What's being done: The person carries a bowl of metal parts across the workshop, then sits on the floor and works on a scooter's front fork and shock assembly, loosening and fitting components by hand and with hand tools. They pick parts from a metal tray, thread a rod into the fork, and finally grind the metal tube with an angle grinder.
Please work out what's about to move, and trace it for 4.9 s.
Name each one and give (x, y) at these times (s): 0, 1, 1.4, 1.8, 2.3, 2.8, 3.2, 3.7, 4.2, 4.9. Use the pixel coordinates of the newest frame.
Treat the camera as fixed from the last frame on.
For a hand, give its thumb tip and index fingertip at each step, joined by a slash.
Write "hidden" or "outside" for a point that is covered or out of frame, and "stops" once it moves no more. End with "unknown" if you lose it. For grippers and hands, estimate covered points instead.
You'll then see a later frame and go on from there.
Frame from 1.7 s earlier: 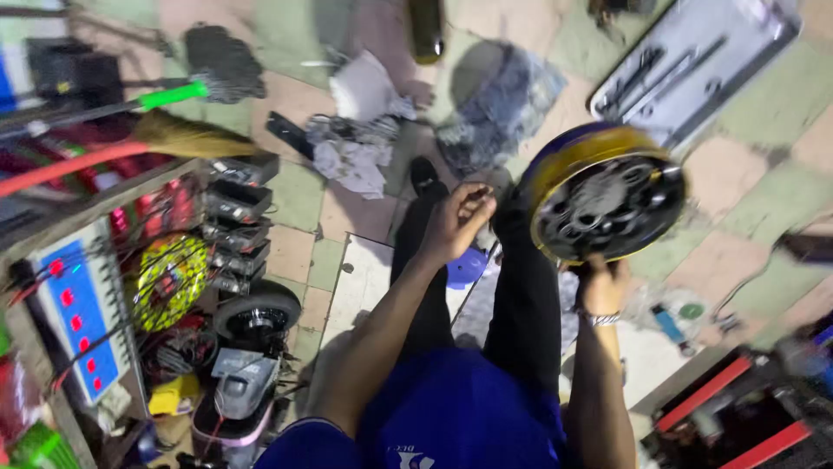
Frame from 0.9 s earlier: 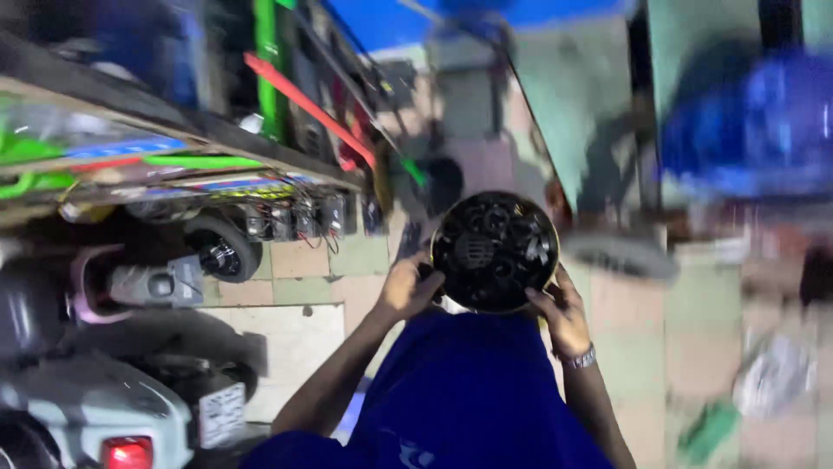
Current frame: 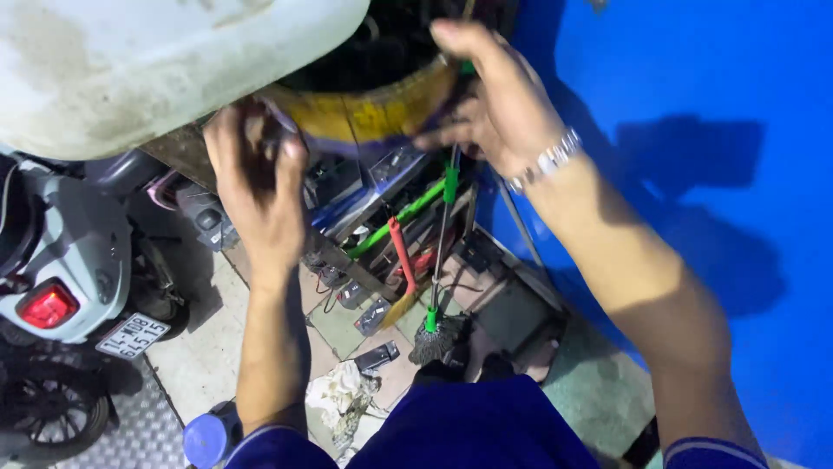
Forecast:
left hand: (291, 136)/(251, 98) outside outside (425, 227)/(417, 217) outside outside outside outside outside outside
right hand: (454, 31)/(438, 29) (445, 84)/(441, 63) (457, 102)/(451, 93) (429, 200)/(414, 190) (334, 403)/(331, 403) outside outside outside outside outside

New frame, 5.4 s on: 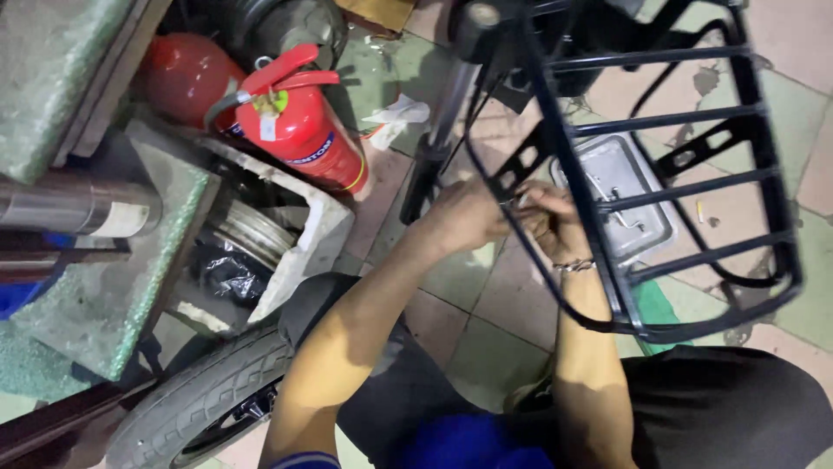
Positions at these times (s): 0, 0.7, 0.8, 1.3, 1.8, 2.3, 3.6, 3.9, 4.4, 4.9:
L-shaped hex key: (523, 199) (521, 99) (529, 83) (552, 89) (546, 92) (581, 83) (578, 103) (557, 102) (537, 97) (521, 93)
scooter front fork shock tube: (442, 117) (475, 86) (468, 100) (453, 105) (453, 104) (454, 106) (462, 110) (460, 107) (456, 112) (463, 113)
left hand: (510, 230)/(514, 183) (458, 97)/(449, 85) (453, 84)/(437, 55) (460, 81)/(442, 50) (458, 80)/(444, 53) (460, 81)/(444, 51) (482, 70)/(471, 29) (467, 68)/(473, 35) (456, 75)/(466, 38) (451, 67)/(475, 40)
right hand: (533, 201)/(520, 193) (536, 83)/(525, 97) (534, 82)/(528, 83) (550, 92)/(545, 95) (547, 85)/(543, 92) (589, 75)/(580, 106) (555, 124)/(551, 131) (534, 120)/(528, 127) (520, 120)/(503, 124) (508, 112)/(484, 118)

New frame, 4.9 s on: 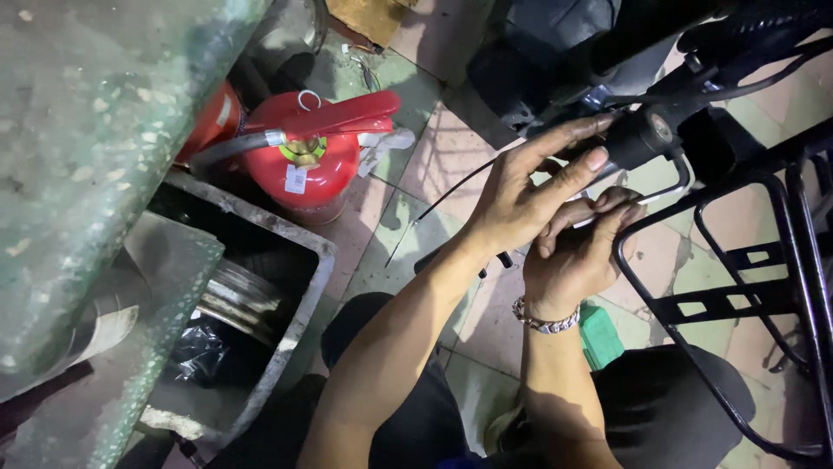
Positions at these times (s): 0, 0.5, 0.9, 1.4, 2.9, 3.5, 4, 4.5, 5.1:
scooter front fork shock tube: (553, 189) (564, 191) (562, 194) (568, 194) (569, 193) (587, 197) (583, 196) (563, 195) (567, 193)
left hand: (594, 160)/(600, 126) (584, 151)/(600, 136) (579, 152)/(593, 130) (605, 179)/(600, 140) (616, 222)/(591, 119) (629, 258)/(621, 154) (625, 246)/(615, 173) (602, 244)/(581, 184) (609, 213)/(595, 162)
right hand: (636, 210)/(596, 206) (657, 211)/(608, 180) (645, 218)/(587, 193) (645, 217)/(584, 212) (652, 188)/(616, 225) (651, 211)/(610, 230) (639, 233)/(616, 218) (604, 213)/(666, 173) (633, 211)/(668, 197)

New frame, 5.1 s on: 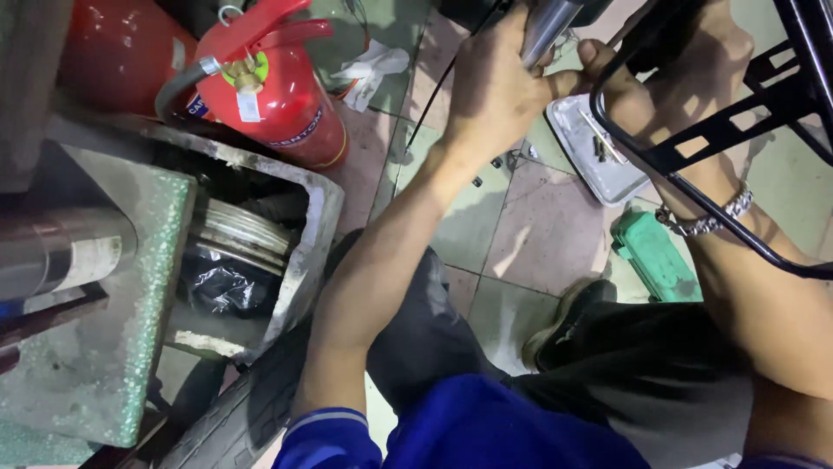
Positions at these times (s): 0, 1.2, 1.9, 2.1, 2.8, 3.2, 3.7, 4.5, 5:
L-shaped hex key: hidden (604, 29) hidden hidden (639, 23) (637, 22) (626, 34) (632, 41) (637, 36)
scooter front fork shock tube: (527, 65) (508, 79) (543, 49) (537, 52) (529, 55) (518, 56) (520, 57) (524, 48) (522, 46)
left hand: (579, 77)/(554, 17) outside outside outside (633, 26)/outside (621, 24)/outside outside outside outside
right hand: (600, 66)/(640, 35) (591, 70)/(592, 64) outside (642, 8)/(648, 13) (590, 77)/(573, 87) (584, 76)/(572, 63) (607, 64)/(558, 64) (606, 72)/(583, 83) (612, 73)/(578, 93)

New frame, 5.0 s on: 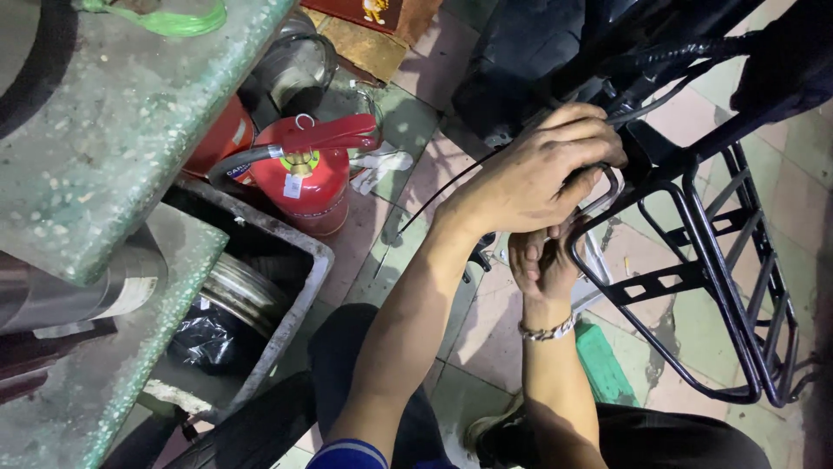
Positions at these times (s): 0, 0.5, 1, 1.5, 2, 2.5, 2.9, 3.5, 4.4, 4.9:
L-shaped hex key: (599, 201) (602, 200) (606, 198) (602, 201) (597, 198) (583, 213) (591, 227) (594, 218) (598, 203) (591, 221)
scooter front fork shock tube: (523, 195) (523, 191) (528, 194) (528, 198) (521, 200) (509, 213) (503, 219) (534, 205) (534, 196) (528, 198)
left hand: (595, 175)/(613, 156) (597, 175)/(617, 159) (603, 195)/(617, 163) (571, 257)/(621, 162) (569, 249)/(616, 156) (532, 248)/(613, 167) (575, 189)/(621, 158) (592, 170)/(630, 126) (590, 175)/(622, 154) (588, 182)/(619, 156)
right hand: (581, 221)/(555, 229) (596, 212)/(548, 228) (609, 219)/(568, 239) (603, 220)/(539, 224) (600, 215)/(551, 237) (570, 217)/(560, 220) (577, 220)/(575, 210) (620, 181)/(638, 160) (582, 211)/(571, 211) (602, 219)/(574, 216)

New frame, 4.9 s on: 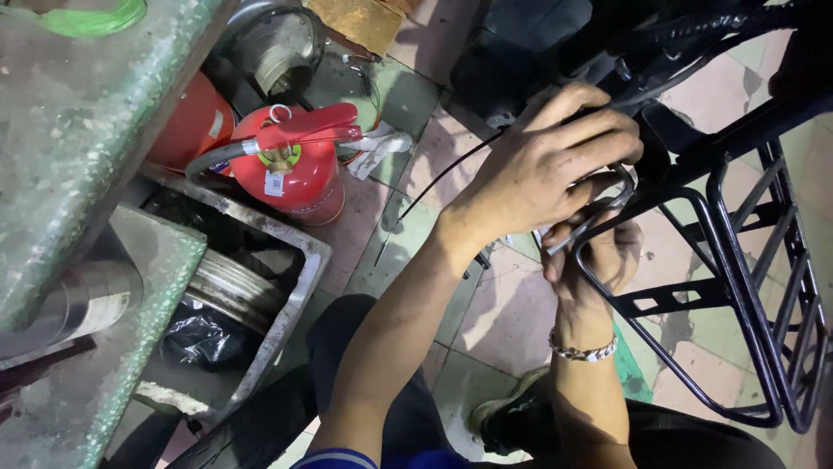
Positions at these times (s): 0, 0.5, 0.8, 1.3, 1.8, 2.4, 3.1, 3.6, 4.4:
L-shaped hex key: (599, 216) (596, 214) (598, 208) (628, 189) hidden hidden hidden (545, 198) (537, 203)
scooter front fork shock tube: (527, 193) (526, 192) (526, 189) (528, 189) (528, 209) (528, 233) (535, 255) (540, 253) (522, 244)
left hand: (595, 174)/(631, 147) (604, 178)/(631, 146) (598, 176)/(633, 146) (598, 179)/(637, 149) (624, 179)/(626, 162) (603, 182)/(636, 160) (596, 186)/(631, 165) (574, 198)/(621, 163) (579, 180)/(591, 151)
right hand: (610, 215)/(579, 210) (617, 211)/(586, 206) (620, 209)/(583, 209) (599, 183)/(605, 174) (612, 176)/(618, 182) (596, 171)/(612, 154) (570, 199)/(563, 196) (524, 197)/(521, 192) (515, 207)/(509, 209)

